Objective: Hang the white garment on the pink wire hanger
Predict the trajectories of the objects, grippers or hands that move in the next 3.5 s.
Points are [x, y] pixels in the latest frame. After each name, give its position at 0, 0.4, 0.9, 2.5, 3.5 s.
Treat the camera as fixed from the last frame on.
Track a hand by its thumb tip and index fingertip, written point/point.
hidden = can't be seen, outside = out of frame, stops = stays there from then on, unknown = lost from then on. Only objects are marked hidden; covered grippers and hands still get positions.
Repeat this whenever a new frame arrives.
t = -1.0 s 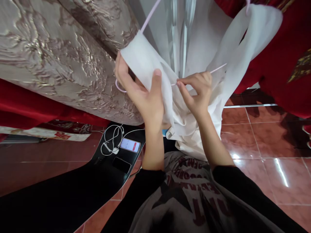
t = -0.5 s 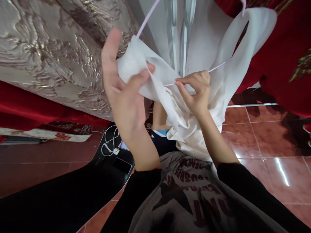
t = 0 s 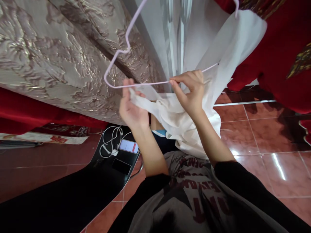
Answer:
white garment: [184, 118] [193, 114] [194, 111] [198, 110] [178, 116]
pink wire hanger: [182, 78] [183, 77] [184, 78] [189, 76] [193, 74]
left hand: [124, 92]/[128, 80] [141, 79]/[151, 91] [141, 79]/[150, 91] [141, 79]/[150, 89] [91, 50]/[84, 20]
right hand: [173, 81]/[172, 82] [221, 64]/[228, 49] [222, 76]/[225, 88] outside/[278, 23] [184, 75]/[184, 79]

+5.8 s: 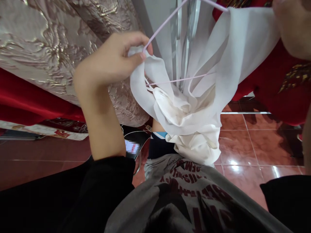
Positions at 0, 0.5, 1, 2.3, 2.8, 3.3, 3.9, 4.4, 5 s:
white garment: [192, 116] [190, 116] [188, 116] [188, 116] [187, 117] [187, 116] [185, 121] [189, 118] [192, 117]
pink wire hanger: [194, 77] [192, 79] [194, 82] [195, 82] [196, 79] [193, 75] [188, 83] [182, 87] [182, 87]
left hand: [142, 59]/[150, 55] [135, 55]/[147, 53] [135, 58]/[147, 54] [136, 45]/[144, 51] [145, 54]/[153, 52] [148, 67]/[134, 35] [120, 79]/[109, 73] [147, 83]/[155, 92] [148, 84]/[156, 93]

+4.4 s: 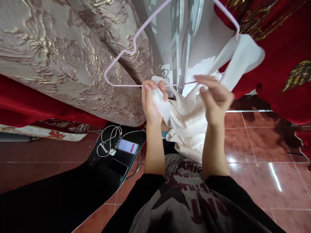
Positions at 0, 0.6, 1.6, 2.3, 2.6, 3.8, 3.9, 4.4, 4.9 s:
white garment: [190, 116] [194, 115] [194, 116] [194, 116] [194, 116] [186, 117] [186, 117] [179, 118] [182, 118]
pink wire hanger: [184, 83] [184, 84] [185, 85] [184, 85] [185, 86] [189, 84] [190, 84] [189, 86] [199, 83]
left hand: [146, 80]/[154, 90] [147, 80]/[155, 91] [145, 81]/[155, 91] [145, 82]/[156, 92] [145, 80]/[155, 92] [152, 81]/[162, 91] [154, 81]/[163, 90] [117, 87]/[104, 67] unknown
right hand: [203, 89]/[198, 79] [215, 88]/[212, 89] [219, 85]/[219, 85] [220, 77]/[222, 77] [229, 81]/[227, 89] [192, 79]/[187, 85] [194, 79]/[189, 86] [191, 84]/[186, 89] [197, 82]/[192, 88]

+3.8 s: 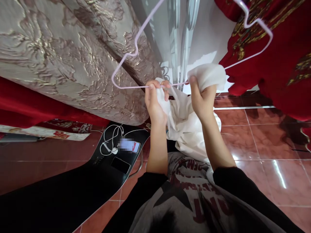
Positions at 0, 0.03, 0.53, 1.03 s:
white garment: [186, 115] [186, 115] [179, 117] [182, 117]
pink wire hanger: [189, 82] [190, 82] [189, 83] [199, 80]
left hand: [151, 79]/[161, 89] [152, 80]/[162, 89] [116, 86]/[102, 66] unknown

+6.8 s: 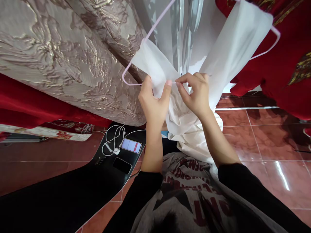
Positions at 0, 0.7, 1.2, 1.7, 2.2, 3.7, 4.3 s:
white garment: [190, 120] [190, 120] [188, 118] [196, 114] [196, 112] [196, 113] [189, 118]
left hand: [168, 81]/[160, 82] [161, 65]/[166, 60] [123, 85]/[123, 78] [145, 81]/[156, 88] [146, 80]/[159, 88] [148, 83]/[158, 88] [156, 86]/[167, 87]
right hand: [176, 83]/[176, 85] [175, 84]/[175, 86] [176, 85]/[176, 86] [235, 69]/[264, 43] [223, 77]/[224, 81] outside/[308, 22] [193, 77]/[191, 78]

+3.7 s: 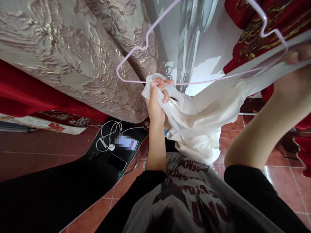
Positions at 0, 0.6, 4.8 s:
white garment: [198, 115] [190, 119] [195, 115]
pink wire hanger: [197, 82] [201, 82] [197, 69]
left hand: [153, 80]/[163, 87] [161, 84]/[171, 86] [165, 72]/[150, 51]
right hand: outside [199, 78]/[196, 80] [182, 79]/[179, 68]

